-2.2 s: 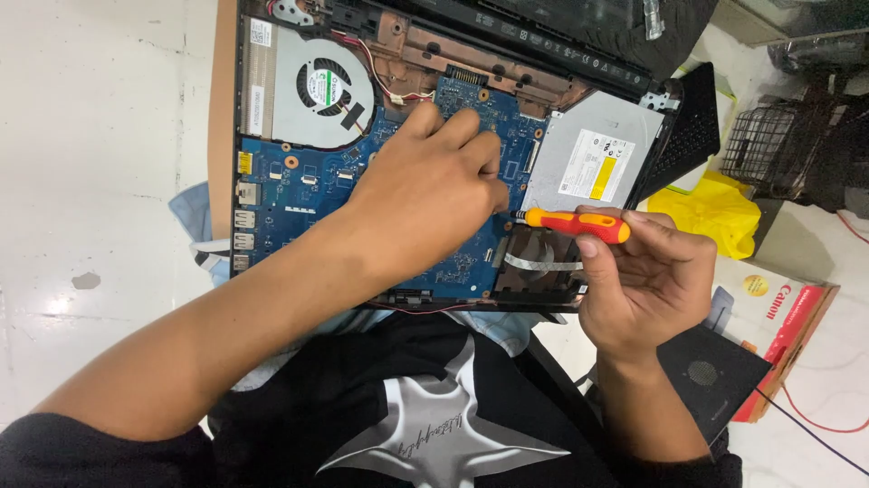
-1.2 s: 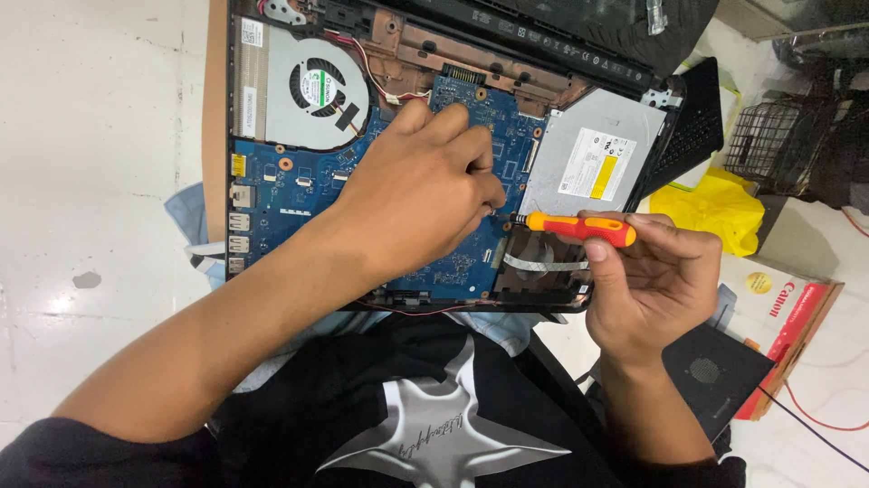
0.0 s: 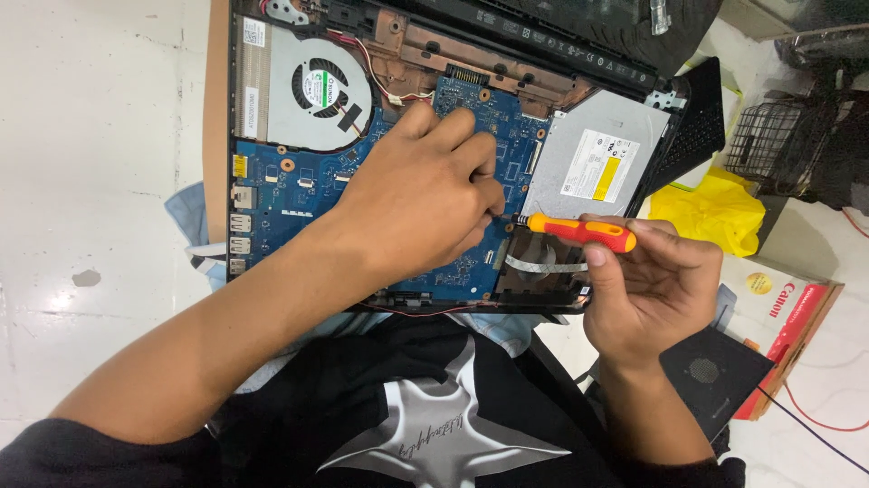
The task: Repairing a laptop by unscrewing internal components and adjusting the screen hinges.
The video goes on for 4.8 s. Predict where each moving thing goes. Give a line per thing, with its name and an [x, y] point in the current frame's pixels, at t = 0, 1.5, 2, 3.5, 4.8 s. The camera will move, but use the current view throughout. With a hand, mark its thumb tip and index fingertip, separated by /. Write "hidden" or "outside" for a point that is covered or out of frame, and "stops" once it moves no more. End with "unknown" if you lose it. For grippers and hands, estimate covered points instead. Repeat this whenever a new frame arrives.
red and yellow screwdriver: [577, 230] [587, 220] [586, 235] [580, 231] [609, 240]
left hand: [479, 213]/[482, 197] [487, 214]/[487, 201] [488, 208]/[492, 202] [496, 202]/[505, 192] [508, 214]/[527, 192]
right hand: [594, 248]/[647, 240] [619, 228]/[656, 219] [610, 253]/[663, 248] [598, 249]/[648, 237] [635, 256]/[683, 238]

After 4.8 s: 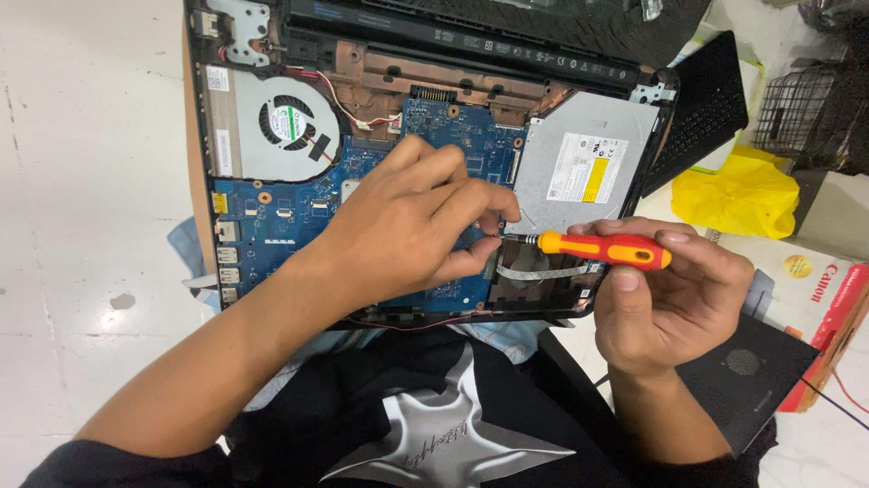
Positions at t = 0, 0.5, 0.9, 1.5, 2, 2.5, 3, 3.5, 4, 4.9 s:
red and yellow screwdriver: [597, 248] [579, 267] [597, 242] [601, 205] [598, 205] [595, 195] [594, 195] [598, 196] [608, 203] [634, 228]
left hand: [492, 226]/[506, 204] [489, 217]/[506, 214] [511, 208]/[524, 193] [513, 186]/[540, 159] [483, 195]/[543, 153] [493, 197]/[548, 162] [503, 196]/[511, 150] [507, 214]/[516, 188] [504, 210]/[504, 197] [522, 237]/[521, 213]
right hand: [625, 264]/[675, 245] [596, 292]/[648, 269] [611, 262]/[674, 247] [625, 219]/[668, 199] [619, 219]/[667, 200] [619, 209]/[663, 191] [622, 208]/[662, 187] [636, 204]/[662, 177] [646, 213]/[674, 188] [674, 249]/[715, 223]

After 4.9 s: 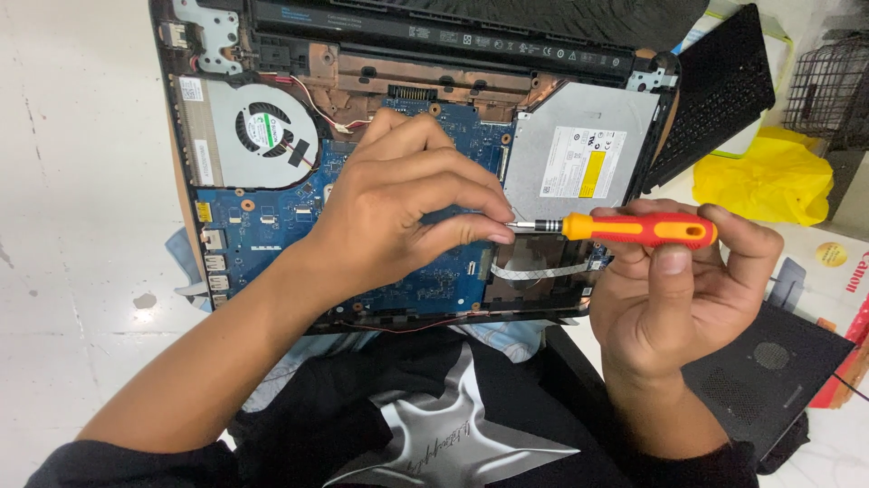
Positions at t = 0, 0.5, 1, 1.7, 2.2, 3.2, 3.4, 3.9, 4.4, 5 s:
red and yellow screwdriver: [627, 229] [623, 227] [608, 226] [590, 232] [589, 229] [592, 225] [591, 224] [589, 222] [586, 220] [563, 226]
left hand: [506, 243]/[503, 219] [497, 227]/[506, 206] [502, 190]/[520, 167] [501, 190]/[533, 165] [481, 203]/[528, 165] [485, 198]/[523, 154] [479, 203]/[496, 180] [477, 203]/[479, 190] [469, 201]/[484, 190] [479, 209]/[482, 187]
right hand: [670, 250]/[714, 222] [660, 246]/[717, 226] [634, 247]/[699, 234] [608, 256]/[669, 243] [612, 247]/[667, 229] [619, 243]/[674, 230] [617, 243]/[669, 229] [615, 239]/[668, 228] [610, 238]/[662, 224] [575, 246]/[632, 236]

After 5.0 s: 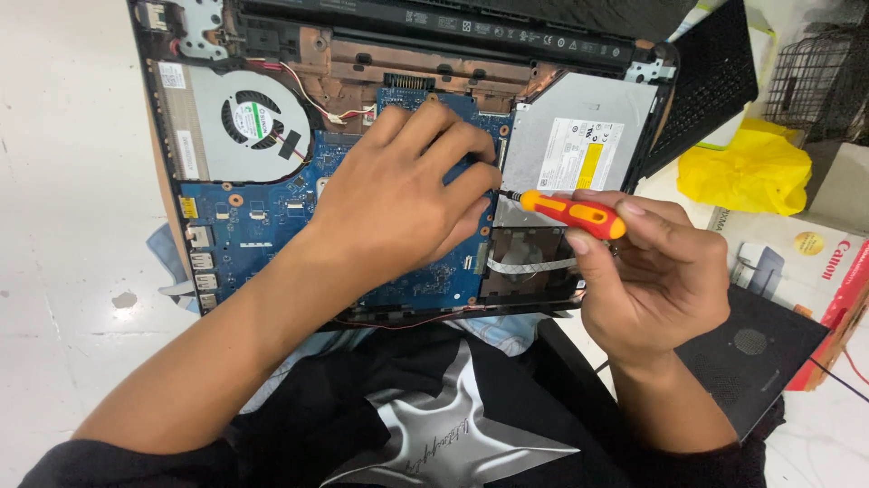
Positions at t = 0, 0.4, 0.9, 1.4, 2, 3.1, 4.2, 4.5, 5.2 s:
red and yellow screwdriver: [565, 211] [555, 212] [557, 209] [558, 208] [565, 217] [589, 198] stops
right hand: [576, 233]/[635, 221] [560, 235]/[616, 223] [565, 230]/[619, 220] [569, 226]/[622, 215] [576, 240]/[633, 229] [610, 211]/[648, 192] [608, 214]/[647, 199] [607, 215]/[648, 201] [604, 218]/[646, 213]

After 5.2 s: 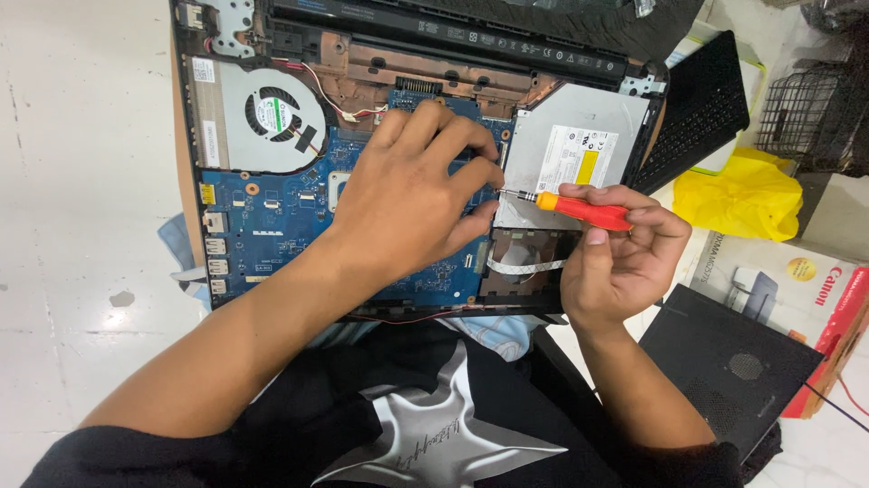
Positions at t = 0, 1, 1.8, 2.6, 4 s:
red and yellow screwdriver: [578, 209] [576, 213] [568, 216] [547, 204] [642, 218]
left hand: [488, 199]/[485, 174] [488, 200]/[484, 178] [487, 187]/[481, 177] [480, 196]/[486, 177] [352, 193]/[334, 151]
right hand: [595, 224]/[633, 219] [593, 227]/[631, 223] [584, 233]/[613, 232] [548, 219]/[576, 186] [582, 221]/[590, 210]

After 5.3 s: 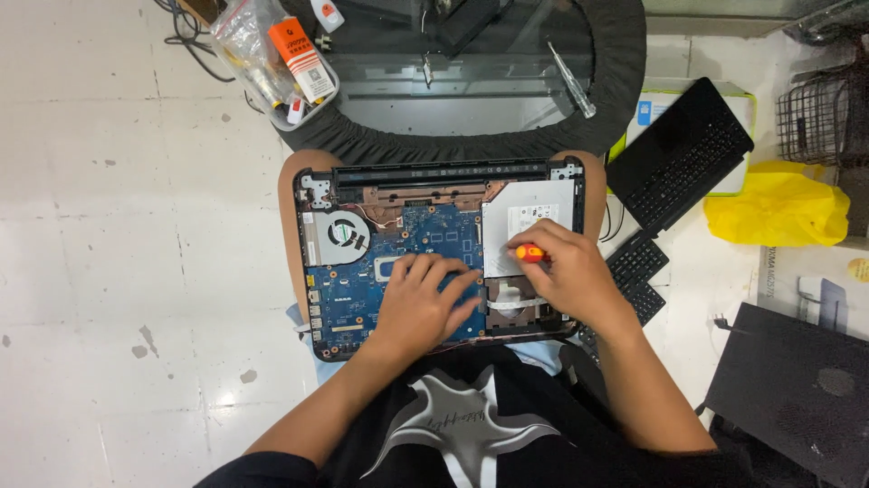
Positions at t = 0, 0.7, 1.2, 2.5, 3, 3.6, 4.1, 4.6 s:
red and yellow screwdriver: [527, 252] [526, 254] [512, 248] [624, 255] [664, 251] [700, 258] [665, 208] [620, 142]
laptop screen panel: hidden outside outside outside outside [484, 154] [471, 149] [462, 94]
left hand: [478, 296]/[475, 273] [486, 268]/[479, 267] [477, 245]/[475, 235] outside outside [631, 2]/outside [618, 67]/[560, 17] [584, 30]/outside
right hand: [521, 260]/[510, 248] [511, 256]/[508, 247] [485, 252]/[475, 245] [603, 251]/[607, 243] [640, 241]/[645, 234] [668, 242]/[677, 235] [618, 209]/[619, 202] [588, 146]/[586, 143]

